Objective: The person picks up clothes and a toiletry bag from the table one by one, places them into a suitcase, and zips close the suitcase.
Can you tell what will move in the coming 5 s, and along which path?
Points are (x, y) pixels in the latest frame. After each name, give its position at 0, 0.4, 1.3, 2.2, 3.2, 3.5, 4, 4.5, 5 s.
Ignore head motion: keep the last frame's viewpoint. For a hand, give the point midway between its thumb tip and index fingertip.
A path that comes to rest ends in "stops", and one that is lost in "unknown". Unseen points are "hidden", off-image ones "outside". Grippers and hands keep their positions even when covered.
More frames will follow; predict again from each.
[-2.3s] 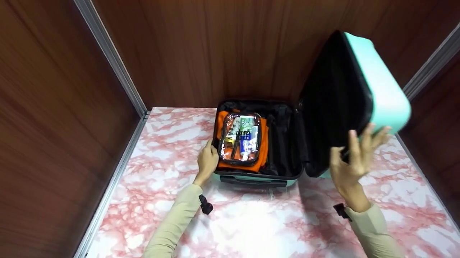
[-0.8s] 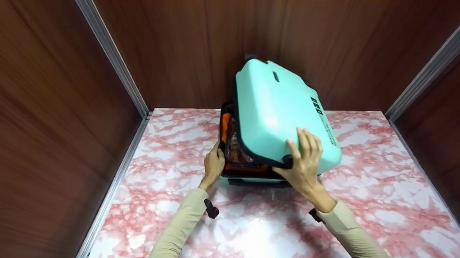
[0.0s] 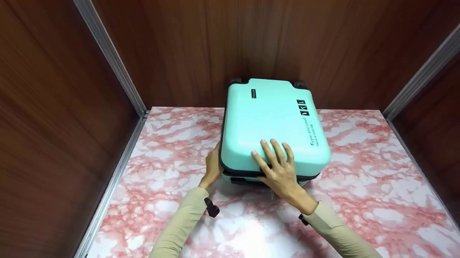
right hand: (256, 163) (252, 162) (256, 164) (259, 166) (303, 149) (317, 145) (331, 142) (328, 144) (321, 146)

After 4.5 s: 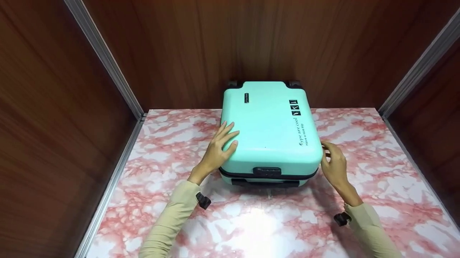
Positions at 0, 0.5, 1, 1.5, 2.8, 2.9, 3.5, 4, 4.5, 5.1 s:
left hand: (242, 135) (249, 142) (251, 149) (252, 148) unknown
right hand: (324, 143) (317, 146) (316, 150) (323, 156) (330, 167) (331, 167) (326, 172) (331, 175) (324, 181) (316, 182)

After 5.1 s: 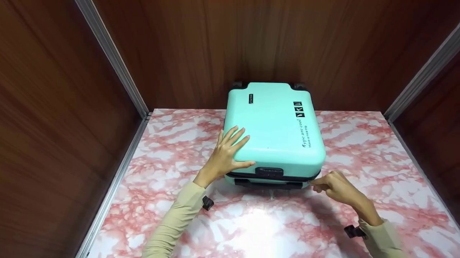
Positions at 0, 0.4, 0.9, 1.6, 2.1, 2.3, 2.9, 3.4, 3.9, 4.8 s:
right hand: (318, 184) (313, 187) (301, 187) (297, 191) (291, 189) (290, 189) (277, 187) (271, 187) (266, 187) (259, 185)

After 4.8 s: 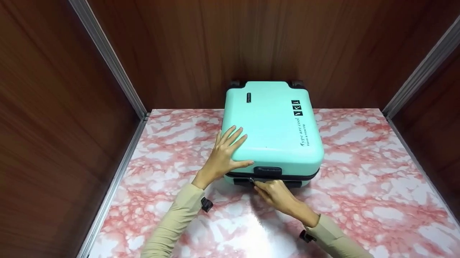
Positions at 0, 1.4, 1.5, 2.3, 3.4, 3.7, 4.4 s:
left hand: (253, 147) (220, 155) (225, 162) (253, 184) (251, 182) stops
right hand: (258, 184) (255, 185) (255, 185) (254, 186) (268, 155) stops

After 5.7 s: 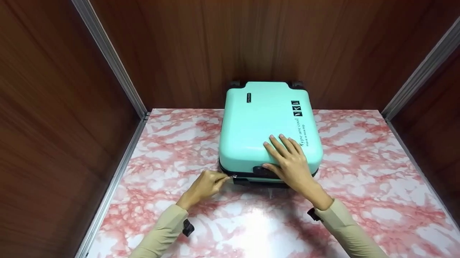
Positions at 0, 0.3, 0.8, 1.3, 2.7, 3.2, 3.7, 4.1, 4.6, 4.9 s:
left hand: (233, 177) (224, 176) (223, 173) (221, 173) (221, 170) (219, 170) (220, 162) (226, 161) (226, 167) (226, 170)
right hand: (267, 152) (267, 152) (268, 152) (269, 152) (268, 152) (268, 152) (267, 151) (264, 156) (259, 156) (260, 154)

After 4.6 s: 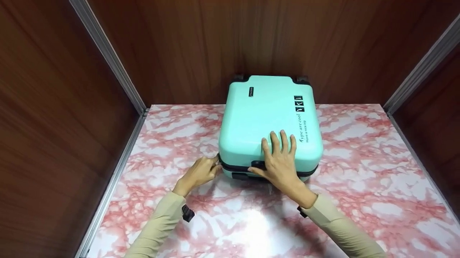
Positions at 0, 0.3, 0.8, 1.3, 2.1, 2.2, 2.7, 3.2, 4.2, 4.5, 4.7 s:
left hand: (226, 163) (227, 166) (223, 158) (222, 159) (220, 155) (220, 153) (222, 146) (225, 144) (221, 139) (223, 135) (225, 135)

